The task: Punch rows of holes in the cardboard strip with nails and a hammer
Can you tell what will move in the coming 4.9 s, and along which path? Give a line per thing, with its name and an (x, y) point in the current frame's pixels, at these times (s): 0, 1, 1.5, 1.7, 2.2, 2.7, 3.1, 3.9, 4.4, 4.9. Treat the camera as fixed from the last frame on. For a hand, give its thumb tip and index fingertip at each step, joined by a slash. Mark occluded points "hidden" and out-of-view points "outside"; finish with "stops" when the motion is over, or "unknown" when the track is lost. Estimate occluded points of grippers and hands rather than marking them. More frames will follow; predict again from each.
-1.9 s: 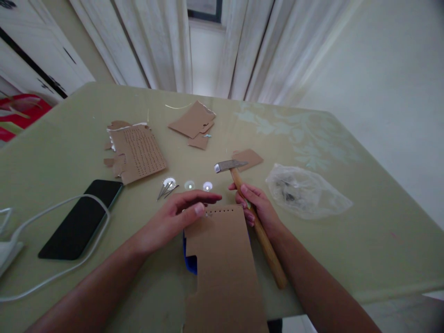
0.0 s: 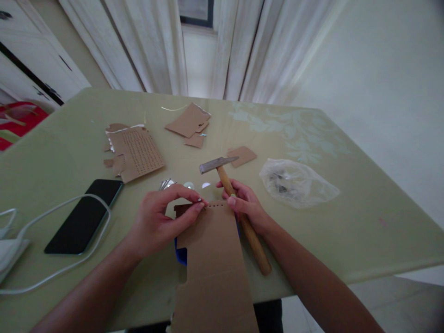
hammer with wooden handle: (235, 202) (235, 202) (235, 203) (234, 203) (243, 198) (269, 198) (264, 203) (265, 203) (247, 215) (237, 215)
long cardboard strip with a row of holes: (214, 268) (213, 269) (213, 269) (214, 269) (216, 268) (217, 265) (218, 264) (220, 260) (220, 264) (219, 268)
left hand: (198, 204)/(199, 204) (198, 204)/(200, 204) (199, 204)/(200, 204) (200, 204)/(201, 205) (203, 206)/(205, 206) (205, 204)/(208, 204) (206, 204)/(208, 205) (213, 216)/(214, 201) (214, 219)/(214, 210) (214, 218)/(214, 209)
right hand: (226, 200)/(218, 187) (227, 198)/(219, 189) (227, 198)/(219, 189) (227, 198)/(219, 189) (234, 189)/(226, 181) (259, 211)/(257, 205) (254, 216)/(252, 211) (254, 216)/(251, 208) (240, 220)/(239, 217) (229, 219)/(229, 217)

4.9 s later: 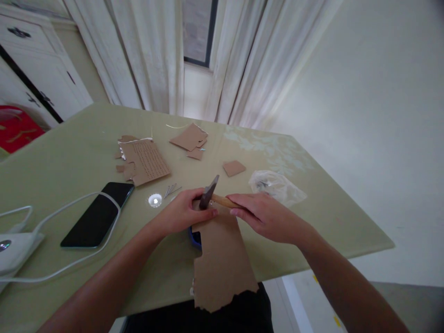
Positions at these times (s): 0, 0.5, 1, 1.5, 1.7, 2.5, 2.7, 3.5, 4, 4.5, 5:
hammer with wooden handle: (236, 207) (242, 185) (236, 193) stops
small steel nail: hidden hidden hidden hidden hidden (176, 189) (174, 192) (188, 177) (192, 178) (214, 194) (218, 198)
left hand: (217, 211)/(216, 207) (215, 203)/(218, 203) (216, 203)/(218, 202) (216, 203)/(217, 204) (218, 204)/(219, 204) (187, 185)/(185, 188) (178, 189)/(176, 192) (190, 176)/(190, 173) (198, 172)/(193, 168) (211, 193)/(211, 193) (215, 197)/(213, 198)
right hand: (231, 209)/(229, 210) (236, 177)/(228, 177) (234, 178)/(226, 182) stops

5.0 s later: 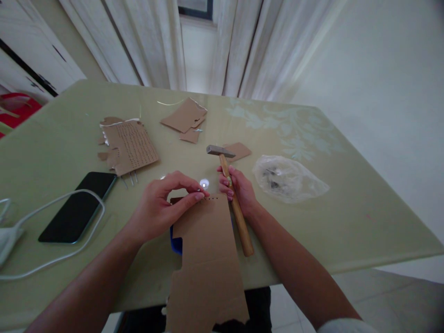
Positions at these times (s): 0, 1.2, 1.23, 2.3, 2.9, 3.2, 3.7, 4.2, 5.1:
hammer with wooden handle: (231, 187) (231, 187) (231, 187) (231, 187) (231, 187) (230, 187) (231, 187) (230, 187) (277, 190)
small steel nail: (206, 194) (207, 196) (207, 196) (206, 195) (207, 195) (207, 195) (207, 196) (207, 196) (209, 204)
left hand: (201, 194)/(200, 194) (202, 195)/(203, 194) (202, 195)/(203, 194) (202, 194)/(203, 195) (202, 194)/(204, 194) (203, 195)/(205, 194) (203, 195)/(204, 196) (204, 197)/(204, 199) (211, 200)/(213, 201)
right hand: (228, 166)/(219, 171) (227, 166)/(219, 171) (227, 166)/(219, 171) (226, 166)/(220, 171) (225, 165)/(220, 170) (227, 167)/(219, 171) (225, 165)/(220, 171) (226, 165)/(220, 171) (259, 192)/(258, 190)

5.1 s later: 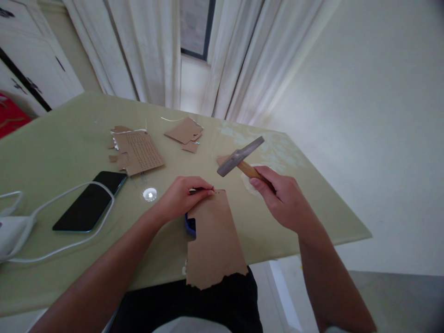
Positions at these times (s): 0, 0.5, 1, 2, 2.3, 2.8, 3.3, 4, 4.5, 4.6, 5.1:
hammer with wooden handle: (259, 179) (253, 185) (249, 193) (246, 180) (237, 180) (239, 187) (238, 187) (236, 188) stops
small steel nail: hidden hidden hidden hidden hidden hidden hidden (172, 181) (178, 167) (185, 171) (210, 189)
left hand: (214, 192)/(214, 194) (213, 192)/(214, 197) (218, 199)/(216, 195) (215, 196)/(213, 190) (211, 186)/(212, 188) (148, 175)/(139, 178) (149, 173)/(150, 177) (172, 181)/(172, 181) (177, 170)/(177, 170) (186, 170)/(182, 170) (207, 189)/(207, 188)
right hand: (249, 180)/(248, 182) (245, 186)/(243, 185) (239, 191)/(238, 192) (237, 180)/(234, 184) (232, 167)/(228, 170) (238, 169)/(235, 173) (236, 170)/(235, 175) (234, 171)/(234, 176) stops

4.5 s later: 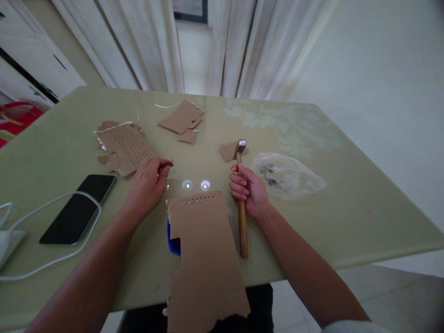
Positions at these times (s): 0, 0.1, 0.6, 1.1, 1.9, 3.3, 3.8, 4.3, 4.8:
hammer with wooden handle: (241, 187) (241, 187) (240, 189) (240, 189) (240, 190) (243, 185) (272, 196) (273, 198) (266, 200)
small steel nail: (171, 163) (176, 169) (205, 193) (206, 194) (208, 195) (210, 196) (209, 197) stops
left hand: (169, 168)/(171, 167) (175, 168)/(173, 168) (199, 193)/(200, 191) (199, 196)/(202, 195) (201, 196)/(203, 197) (204, 197)/(206, 198) (208, 199)/(212, 195) (209, 199)/(213, 197) (212, 205)/(214, 196)
right hand: (237, 165)/(238, 171) (236, 165)/(238, 171) (234, 165)/(236, 172) (235, 166)/(236, 173) (234, 166)/(237, 173) (240, 158)/(233, 168) (252, 193)/(256, 199) (247, 197)/(247, 192) (242, 200)/(243, 193)

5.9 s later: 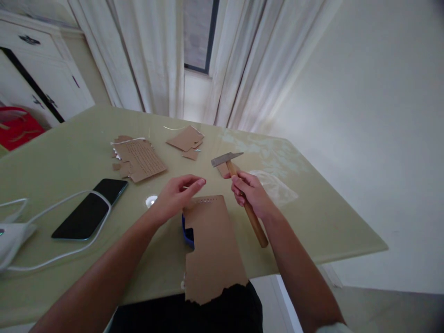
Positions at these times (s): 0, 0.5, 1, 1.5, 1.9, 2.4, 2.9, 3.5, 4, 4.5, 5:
hammer with wooden handle: (242, 190) (238, 196) (238, 197) (238, 196) (237, 195) (238, 195) (238, 195) (267, 191) (266, 195) (263, 197) (257, 206)
small steel nail: hidden (168, 190) (200, 183) (214, 194) (215, 197) (216, 197) (216, 198) (217, 199) stops
left hand: (204, 184)/(203, 187) (165, 187)/(162, 192) (199, 178)/(194, 177) (211, 193)/(209, 194) (211, 197)/(213, 197) (211, 197)/(214, 198) (213, 199)/(214, 201) (216, 199)/(219, 201) (217, 200)/(219, 203) (218, 202)/(219, 205) (224, 211)/(218, 200)
right hand: (230, 177)/(226, 180) (231, 178)/(225, 182) (231, 178)/(225, 182) (231, 179)/(224, 182) (230, 179)/(224, 183) (230, 179)/(224, 183) (231, 179)/(224, 183) (257, 192)/(251, 189) (252, 194)/(248, 192) (248, 198)/(244, 193) (243, 203)/(241, 204)

